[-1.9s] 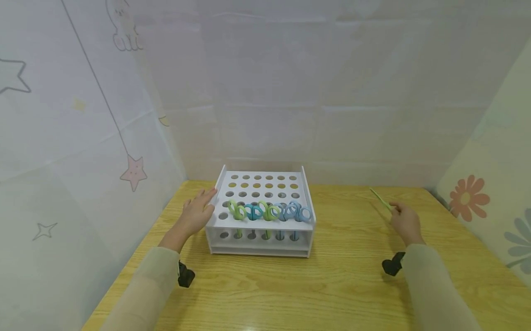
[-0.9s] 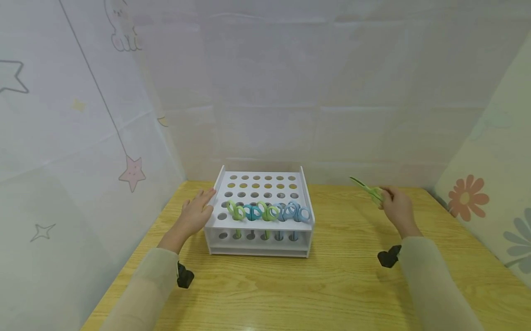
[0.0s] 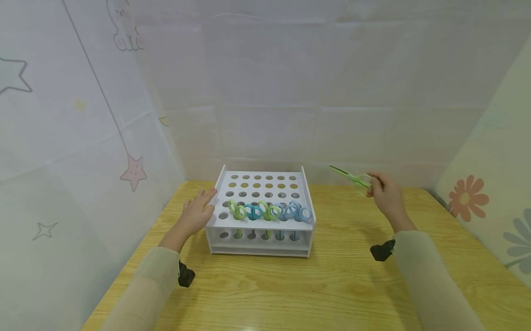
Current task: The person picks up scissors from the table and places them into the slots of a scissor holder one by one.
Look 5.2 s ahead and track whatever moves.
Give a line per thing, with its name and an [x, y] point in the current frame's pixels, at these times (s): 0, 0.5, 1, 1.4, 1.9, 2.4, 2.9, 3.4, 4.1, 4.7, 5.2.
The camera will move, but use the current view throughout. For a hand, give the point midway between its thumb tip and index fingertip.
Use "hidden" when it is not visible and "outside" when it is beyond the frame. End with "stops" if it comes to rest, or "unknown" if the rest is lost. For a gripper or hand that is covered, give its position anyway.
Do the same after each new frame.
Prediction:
light green scissors: [353, 178] [348, 174] [342, 174] [333, 175] [329, 177] [324, 174] [317, 169] [307, 168] [292, 168] [284, 168] [275, 171]
right hand: [376, 175] [370, 172] [365, 173] [358, 173] [352, 170] [347, 167] [337, 165] [328, 164] [314, 160] [304, 161] [295, 162]

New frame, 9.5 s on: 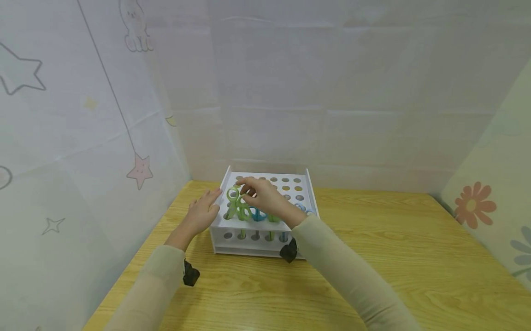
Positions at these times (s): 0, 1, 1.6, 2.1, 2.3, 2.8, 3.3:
light green scissors: [233, 205] [229, 209] [228, 212] stops
right hand: [244, 191] [236, 197] [233, 200] [232, 201] [233, 201] stops

